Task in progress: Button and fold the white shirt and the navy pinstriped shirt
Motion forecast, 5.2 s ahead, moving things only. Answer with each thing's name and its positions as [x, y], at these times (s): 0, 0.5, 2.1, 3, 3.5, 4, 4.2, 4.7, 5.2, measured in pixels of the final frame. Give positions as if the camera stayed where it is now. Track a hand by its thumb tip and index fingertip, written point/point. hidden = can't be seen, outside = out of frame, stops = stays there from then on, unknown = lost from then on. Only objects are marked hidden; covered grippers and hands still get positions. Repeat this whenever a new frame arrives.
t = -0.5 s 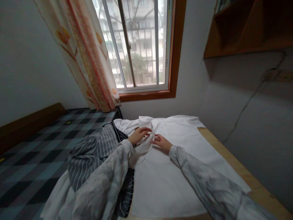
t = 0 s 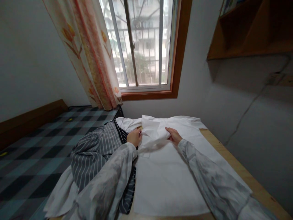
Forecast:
white shirt: [170, 154] [171, 154] [172, 153] [167, 148] [169, 149] [170, 151] [169, 152] [171, 153] [175, 156]
right hand: [163, 128]/[165, 130] [182, 143]/[183, 141] unknown

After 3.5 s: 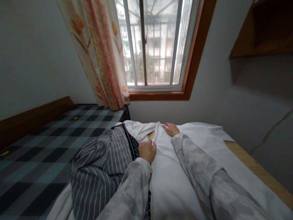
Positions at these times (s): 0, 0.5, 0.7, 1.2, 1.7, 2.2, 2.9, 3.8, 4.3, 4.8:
white shirt: [185, 161] [187, 163] [186, 164] [188, 167] [194, 171] [198, 175] [197, 171] [195, 167] [195, 168] [196, 169]
left hand: [154, 142]/[152, 145] [155, 141]/[153, 145] [155, 141]/[152, 145] [156, 140]/[152, 144] [157, 144]/[153, 147] [158, 144]/[155, 143] [159, 139]/[159, 138] [165, 144]/[162, 136] [166, 143]/[161, 135] [167, 143]/[164, 134]
right hand: [163, 125]/[164, 126] [183, 130]/[185, 125] [195, 134]/[197, 128] [223, 145]/[227, 141] [238, 156]/[234, 153] [242, 162]/[239, 158] [165, 142]/[160, 133] [163, 133]/[162, 126] [188, 138]/[186, 131] [226, 147]/[222, 140]

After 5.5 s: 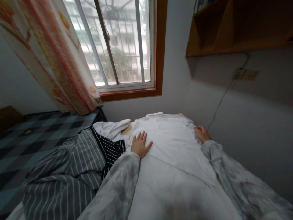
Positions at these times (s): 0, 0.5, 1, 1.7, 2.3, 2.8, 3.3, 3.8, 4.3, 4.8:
right hand: [193, 128]/[196, 129] [199, 125]/[201, 128] [197, 120]/[199, 120] [177, 140]/[175, 132] [177, 123]/[179, 119] [171, 161]/[161, 158] [185, 134]/[181, 128] [188, 129]/[188, 130] stops

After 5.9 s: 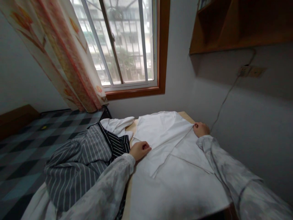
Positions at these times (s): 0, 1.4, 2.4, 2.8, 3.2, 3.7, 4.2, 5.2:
white shirt: [168, 152] [165, 149] [164, 147] [163, 148] [163, 147] [165, 146] [164, 148] [166, 149]
left hand: [151, 148]/[148, 150] [139, 131]/[137, 133] [135, 126]/[136, 129] [137, 122]/[135, 125] [134, 121]/[134, 124] [163, 146]/[164, 135] [161, 146]/[162, 134] [161, 145]/[161, 134]
right hand: [195, 126]/[194, 125] [179, 118]/[181, 119] [180, 114]/[179, 115] [178, 114]/[178, 116] [181, 110]/[180, 113] [171, 131]/[168, 124] [181, 119]/[181, 117] [174, 134]/[171, 127]

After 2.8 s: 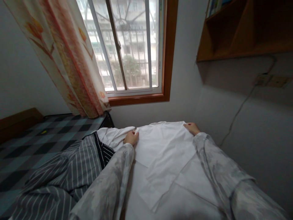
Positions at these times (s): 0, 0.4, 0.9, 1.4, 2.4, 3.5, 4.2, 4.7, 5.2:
white shirt: [167, 164] [166, 164] [169, 164] [167, 166] [169, 168] [169, 168] [173, 167] [183, 170] [187, 168]
left hand: [138, 132]/[136, 135] [135, 131]/[135, 135] [166, 166]/[168, 151] [164, 165]/[165, 150] [164, 164]/[164, 149] [137, 146]/[134, 142] [140, 144]/[136, 146] [160, 144]/[156, 150] [165, 145]/[164, 148]
right hand: [184, 125]/[184, 126] [187, 121]/[187, 124] [176, 146]/[173, 136] [188, 131]/[187, 129] [180, 150]/[176, 140] [181, 158]/[177, 146] [170, 158]/[166, 146] [170, 164]/[165, 153] [168, 163]/[167, 154]

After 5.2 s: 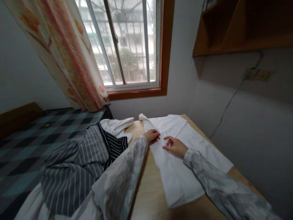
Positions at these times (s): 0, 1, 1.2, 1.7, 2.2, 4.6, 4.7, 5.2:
white shirt: [179, 152] [174, 152] [172, 151] [166, 153] [166, 155] [154, 158] [154, 158] [156, 160]
left hand: [161, 133]/[160, 136] [150, 144]/[145, 147] [147, 142]/[142, 143] [148, 154]/[146, 143] [139, 150]/[136, 148] [125, 148]/[126, 147] stops
right hand: [164, 148]/[163, 141] [183, 133]/[183, 128] [183, 136]/[183, 130] [178, 133]/[181, 133] [186, 129]/[187, 125] [174, 119]/[179, 121] [176, 120]/[179, 122] unknown

